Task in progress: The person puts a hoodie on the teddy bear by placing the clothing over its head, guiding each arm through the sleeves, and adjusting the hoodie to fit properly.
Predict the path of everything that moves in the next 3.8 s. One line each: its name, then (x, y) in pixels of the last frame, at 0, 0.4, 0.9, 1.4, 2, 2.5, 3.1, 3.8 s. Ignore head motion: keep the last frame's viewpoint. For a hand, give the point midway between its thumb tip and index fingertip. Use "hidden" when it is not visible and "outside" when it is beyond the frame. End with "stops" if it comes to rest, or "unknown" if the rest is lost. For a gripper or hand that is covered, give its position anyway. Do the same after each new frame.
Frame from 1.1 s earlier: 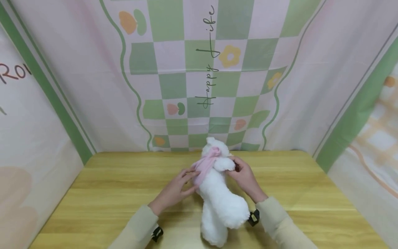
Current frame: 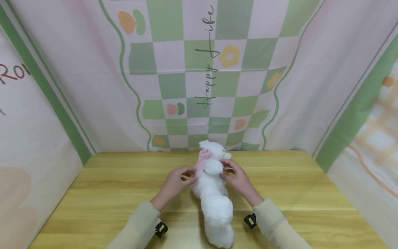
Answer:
white teddy bear: (211, 185) (208, 186) (203, 185) (202, 183) (203, 181) (203, 181) (207, 182) (208, 183)
left hand: (205, 175) (202, 177) (196, 175) (201, 167) (193, 178) (204, 178) (212, 178) (208, 184)
right hand: (229, 168) (228, 179) (222, 181) (225, 182) (231, 169) (220, 170) (225, 174) (224, 179)

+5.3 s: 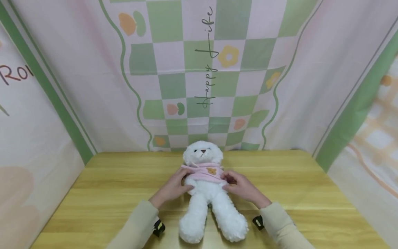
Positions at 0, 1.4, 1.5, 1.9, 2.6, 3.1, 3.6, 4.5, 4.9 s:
pink hoodie: (205, 173) (203, 173) (204, 173) (210, 171) (212, 175) (211, 177) (214, 175) (210, 174) (208, 174)
left hand: (203, 180) (201, 182) (205, 182) (223, 185) (219, 186) (217, 188) (219, 180) (216, 175) (215, 183)

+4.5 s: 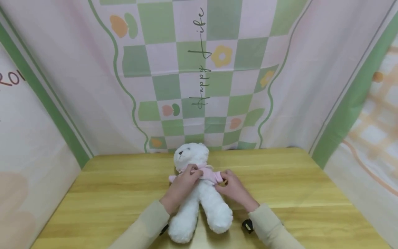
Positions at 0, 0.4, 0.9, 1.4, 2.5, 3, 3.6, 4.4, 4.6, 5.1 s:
white teddy bear: (201, 185) (203, 187) (201, 189) (204, 188) (204, 189) (208, 192) (206, 187) (205, 193) stops
pink hoodie: (207, 174) (205, 174) (205, 173) (202, 175) (202, 176) (206, 179) (204, 175) (194, 181) (194, 181) (197, 179)
left hand: (213, 175) (212, 182) (214, 183) (204, 177) (196, 177) (198, 178) (198, 177) (193, 178) (192, 180) (191, 175)
right hand: (225, 183) (223, 182) (220, 184) (228, 183) (234, 188) (239, 192) (231, 183) (203, 182) (203, 182) (212, 183)

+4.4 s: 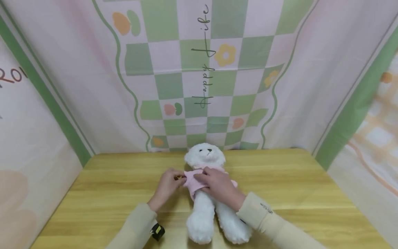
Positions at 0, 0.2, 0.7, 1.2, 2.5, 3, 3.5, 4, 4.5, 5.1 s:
white teddy bear: (208, 194) (207, 194) (211, 194) (209, 194) (206, 191) (205, 189) (203, 192) stops
pink hoodie: (196, 181) (196, 181) (199, 179) (199, 179) (196, 178) (198, 176) (199, 178) (199, 176) (206, 175) (207, 176)
left hand: (195, 179) (194, 180) (193, 175) (196, 179) (186, 172) (188, 167) (183, 169) (180, 171) (210, 183) (213, 188)
right hand: (205, 182) (206, 183) (214, 184) (212, 183) (208, 183) (212, 181) (215, 186) (239, 177) (232, 182) (231, 183)

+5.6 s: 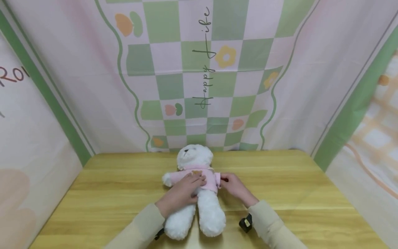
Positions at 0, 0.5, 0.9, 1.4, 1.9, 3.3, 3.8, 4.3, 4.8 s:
pink hoodie: (206, 177) (207, 178) (208, 178) (209, 177) (208, 177) (205, 175) (195, 177) (198, 176) (199, 174)
left hand: (210, 190) (211, 192) (213, 191) (213, 197) (217, 195) (213, 192) (184, 167) (184, 177) (185, 175)
right hand: (224, 181) (225, 185) (233, 180) (229, 176) (230, 176) (228, 166) (223, 170) (227, 168) (228, 169)

